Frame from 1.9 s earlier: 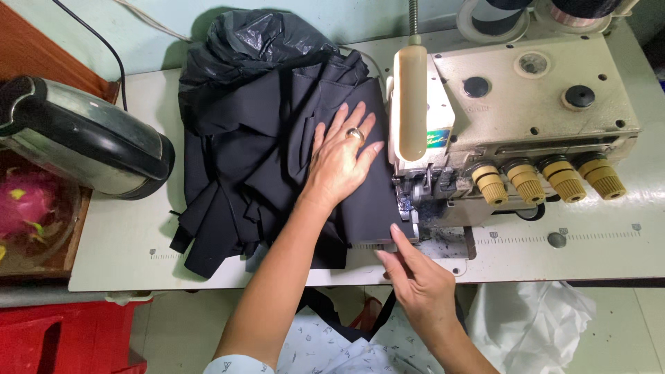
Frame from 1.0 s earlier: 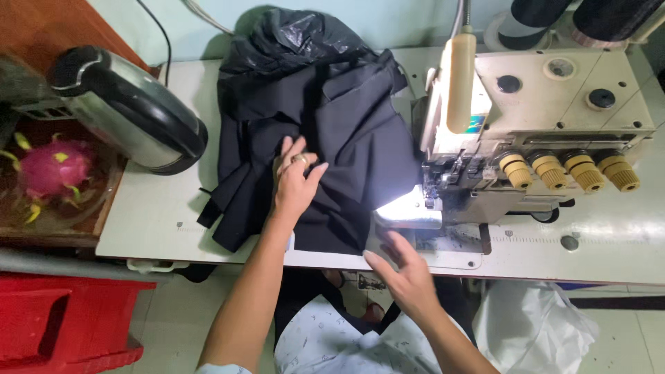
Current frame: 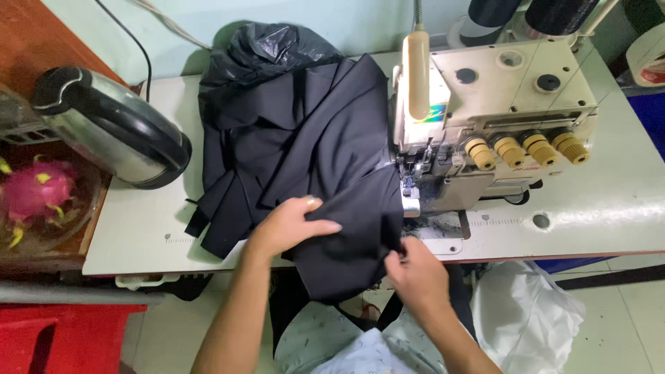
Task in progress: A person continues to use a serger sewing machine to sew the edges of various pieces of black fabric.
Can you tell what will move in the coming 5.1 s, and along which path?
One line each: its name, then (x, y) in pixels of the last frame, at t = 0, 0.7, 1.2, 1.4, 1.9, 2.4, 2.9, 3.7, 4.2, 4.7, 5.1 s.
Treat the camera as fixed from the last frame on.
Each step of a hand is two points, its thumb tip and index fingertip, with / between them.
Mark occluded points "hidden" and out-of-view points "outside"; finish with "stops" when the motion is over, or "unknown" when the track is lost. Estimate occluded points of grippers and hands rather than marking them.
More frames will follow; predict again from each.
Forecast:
black fabric piece: (332, 187) (328, 190) (326, 195) (327, 197) (326, 200) (333, 191) (337, 184) (353, 208) (346, 212) (345, 195) (343, 194)
left hand: (338, 229)/(318, 228) (392, 208)/(391, 196) (407, 224)/(398, 206) (410, 229)/(399, 206) (405, 237)/(401, 216) (398, 221)/(397, 189) (390, 182)/(395, 162) (329, 265)/(307, 266) (260, 115)/(261, 128) (403, 229)/(398, 212) (408, 241)/(398, 206)
right hand: (393, 259)/(395, 255) (382, 240)/(390, 242) (404, 247)/(413, 272) (407, 249)/(409, 269) (403, 284)/(418, 301) (418, 304)/(420, 318) (410, 266)/(409, 280) (400, 296)/(407, 306) (456, 309)/(455, 301) (400, 289)/(404, 288) (408, 291)/(404, 293)

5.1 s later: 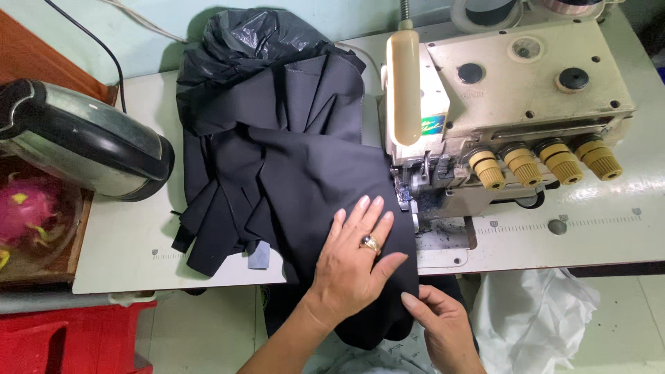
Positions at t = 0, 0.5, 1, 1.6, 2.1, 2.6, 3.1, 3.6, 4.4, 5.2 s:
black fabric piece: (332, 203) (330, 199) (324, 187) (327, 185) (334, 183) (329, 187) (324, 177) (326, 177) (314, 169) (310, 161)
left hand: (403, 261)/(391, 220) (385, 213)/(388, 178) (386, 182)/(390, 164) (379, 137)/(384, 115) (303, 182)/(280, 180) (219, 55)/(209, 60) (410, 276)/(389, 239) (393, 241)/(391, 208) (382, 178)/(384, 150) (388, 217)/(379, 204)
right hand: (407, 304)/(402, 306) (404, 287)/(397, 289) (403, 268)/(401, 272) (399, 250)/(394, 252) (392, 300)/(403, 319) (396, 360)/(381, 353) (401, 344)/(395, 340) (399, 319)/(393, 309) (395, 278)/(390, 276) (397, 264)/(402, 244)

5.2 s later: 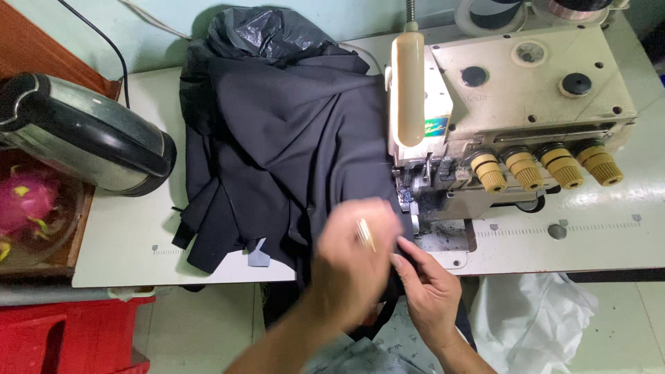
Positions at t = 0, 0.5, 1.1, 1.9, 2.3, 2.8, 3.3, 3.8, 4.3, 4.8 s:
black fabric piece: (312, 161) (315, 158) (306, 148) (295, 159) (307, 162) (316, 180) (322, 172) (318, 171) (326, 184) (330, 178)
left hand: (388, 219)/(380, 205) (387, 235)/(390, 204) (383, 193)/(380, 164) (341, 177)/(343, 171) (378, 211)/(380, 193) (395, 257)/(389, 230) (404, 277)/(392, 239) (389, 228)/(390, 198) (276, 226)/(272, 219) (334, 195)/(314, 169)
right hand: (396, 266)/(402, 246) (395, 256)/(401, 237) (375, 254)/(393, 217) (328, 283)/(329, 247) (373, 264)/(369, 292) (413, 276)/(413, 273) (413, 281)/(414, 290) (408, 246)/(404, 248) (413, 279)/(410, 273) (425, 284)/(418, 299)

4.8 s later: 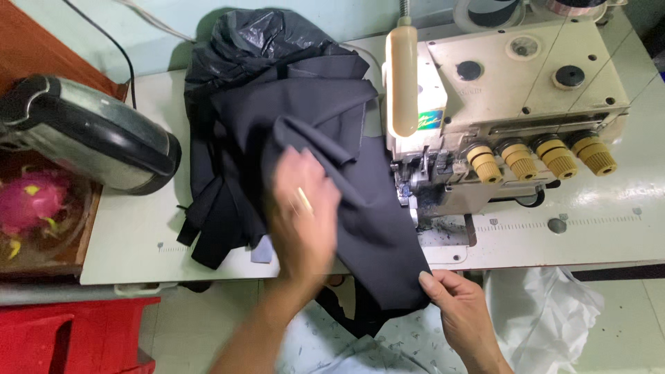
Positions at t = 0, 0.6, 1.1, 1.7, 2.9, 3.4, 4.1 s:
black fabric piece: (327, 177) (323, 169) (320, 163) (325, 172) (331, 175) (328, 163) (320, 154)
left hand: (331, 193)/(310, 167) (387, 234)/(385, 202) (372, 194)/(374, 173) (272, 195)/(260, 214) (407, 277)/(395, 238) (388, 230)/(391, 201) (384, 180)/(383, 153)
right hand: (423, 281)/(417, 295) (403, 262)/(408, 283) (395, 266)/(413, 278) (415, 278)/(424, 287) (406, 291)/(404, 287) (397, 264)/(405, 243) (392, 245)/(396, 229)

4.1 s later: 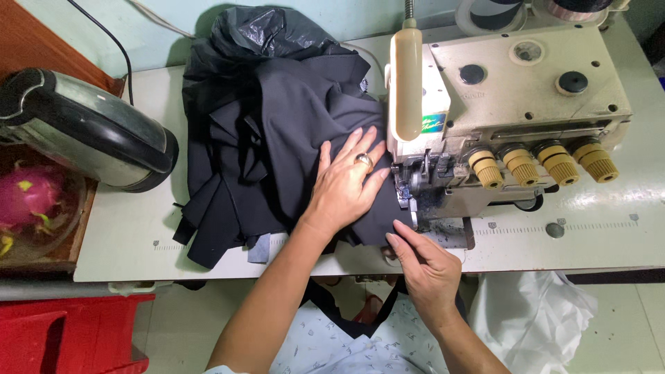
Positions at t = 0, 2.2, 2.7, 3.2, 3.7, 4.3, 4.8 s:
black fabric piece: (322, 151) (320, 104) (318, 117) stops
black fabric piece with chalk marks: hidden hidden (230, 204) (267, 222) (314, 279) (279, 263) (295, 256)
left hand: (386, 178)/(385, 151) (284, 84)/(258, 43) (214, 181)/(198, 196) (318, 303)/(316, 275) (272, 279)/(270, 278) (297, 292)/(315, 275) (167, 261)/(165, 256)
right hand: (392, 244)/(397, 228) (380, 313)/(379, 297) (370, 310)/(365, 293) (355, 262)/(339, 238) (384, 249)/(387, 261) (328, 300)/(320, 313) (415, 249)/(398, 260)

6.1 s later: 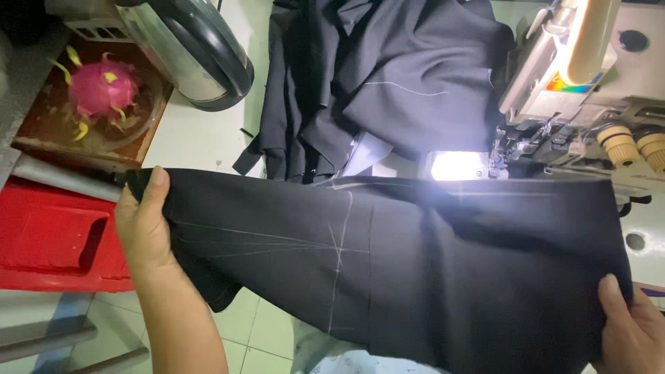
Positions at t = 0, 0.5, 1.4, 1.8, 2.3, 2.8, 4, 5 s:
black fabric piece with chalk marks: (390, 265) (395, 313) (385, 275) (381, 205) (388, 210) (384, 208) (407, 192) (417, 161)
left hand: (158, 178)/(155, 162) (271, 214)/(268, 201) (275, 225)/(262, 236) (473, 249)/(474, 215) (482, 241)/(479, 197) (482, 241)/(474, 192) (470, 159)/(479, 137) (484, 199)/(471, 184)

